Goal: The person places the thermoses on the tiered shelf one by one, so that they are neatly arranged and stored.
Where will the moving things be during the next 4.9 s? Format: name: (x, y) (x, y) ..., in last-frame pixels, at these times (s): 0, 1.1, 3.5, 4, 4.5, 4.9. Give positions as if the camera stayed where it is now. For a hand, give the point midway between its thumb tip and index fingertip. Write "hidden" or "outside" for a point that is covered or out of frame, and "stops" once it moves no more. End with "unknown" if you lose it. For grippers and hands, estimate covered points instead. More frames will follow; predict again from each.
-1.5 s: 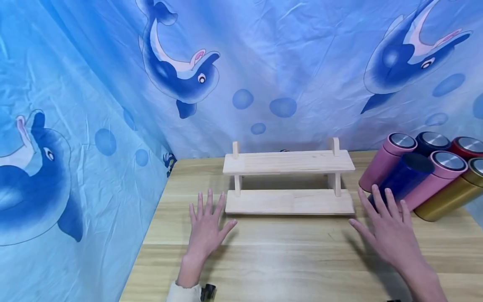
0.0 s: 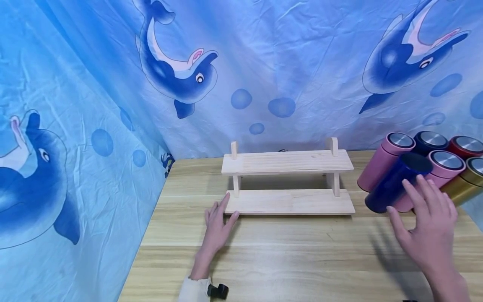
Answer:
gold thermos: (458, 186) (449, 192) hidden hidden (431, 204) (399, 190)
right hand: (398, 195) outside unknown

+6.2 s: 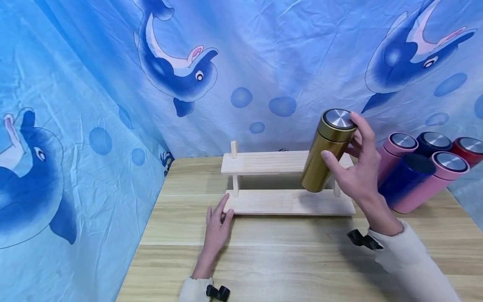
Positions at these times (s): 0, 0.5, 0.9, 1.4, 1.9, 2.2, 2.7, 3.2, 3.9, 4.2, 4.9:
gold thermos: (327, 151) (302, 143) (279, 139) (265, 136) (255, 135) (250, 134) (245, 132) stops
right hand: (337, 133) (306, 125) (279, 120) (264, 116) (251, 116) (244, 114) (238, 113) (237, 115) (249, 122) (263, 130) (309, 140)

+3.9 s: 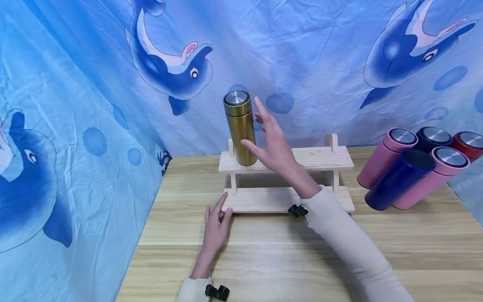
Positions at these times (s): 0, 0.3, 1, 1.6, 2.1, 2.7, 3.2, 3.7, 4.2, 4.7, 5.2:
right hand: (245, 119) (259, 128) (306, 138) (353, 157) (379, 169) (412, 170) (436, 169) (462, 161) (447, 168) (440, 170) (440, 172)

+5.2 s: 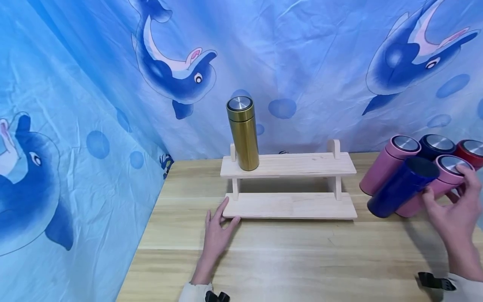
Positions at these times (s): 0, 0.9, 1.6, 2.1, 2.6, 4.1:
pink thermos: (435, 186) (436, 188) (446, 199) hidden hidden (350, 151)
right hand: (443, 179) (446, 180) (466, 189) unknown

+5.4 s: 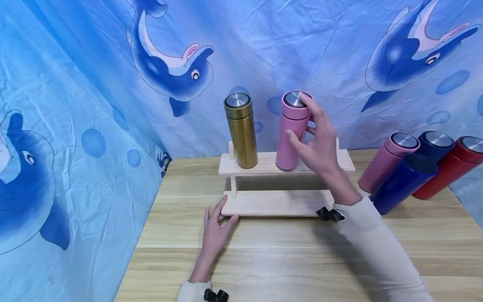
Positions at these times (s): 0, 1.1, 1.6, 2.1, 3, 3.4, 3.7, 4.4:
right hand: (293, 113) (285, 114) (289, 116) (293, 118) (319, 141) (339, 152) (361, 160) (398, 167)

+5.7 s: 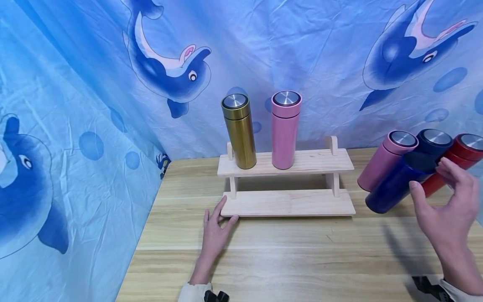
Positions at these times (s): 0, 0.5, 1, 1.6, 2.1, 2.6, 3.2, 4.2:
glossy blue thermos: (399, 182) (399, 182) (399, 182) (398, 182) (398, 182) (400, 183) (400, 177) (385, 153)
right hand: (430, 170) (421, 167) (411, 173) (410, 173) (410, 173) (412, 174) (414, 168) (398, 142)

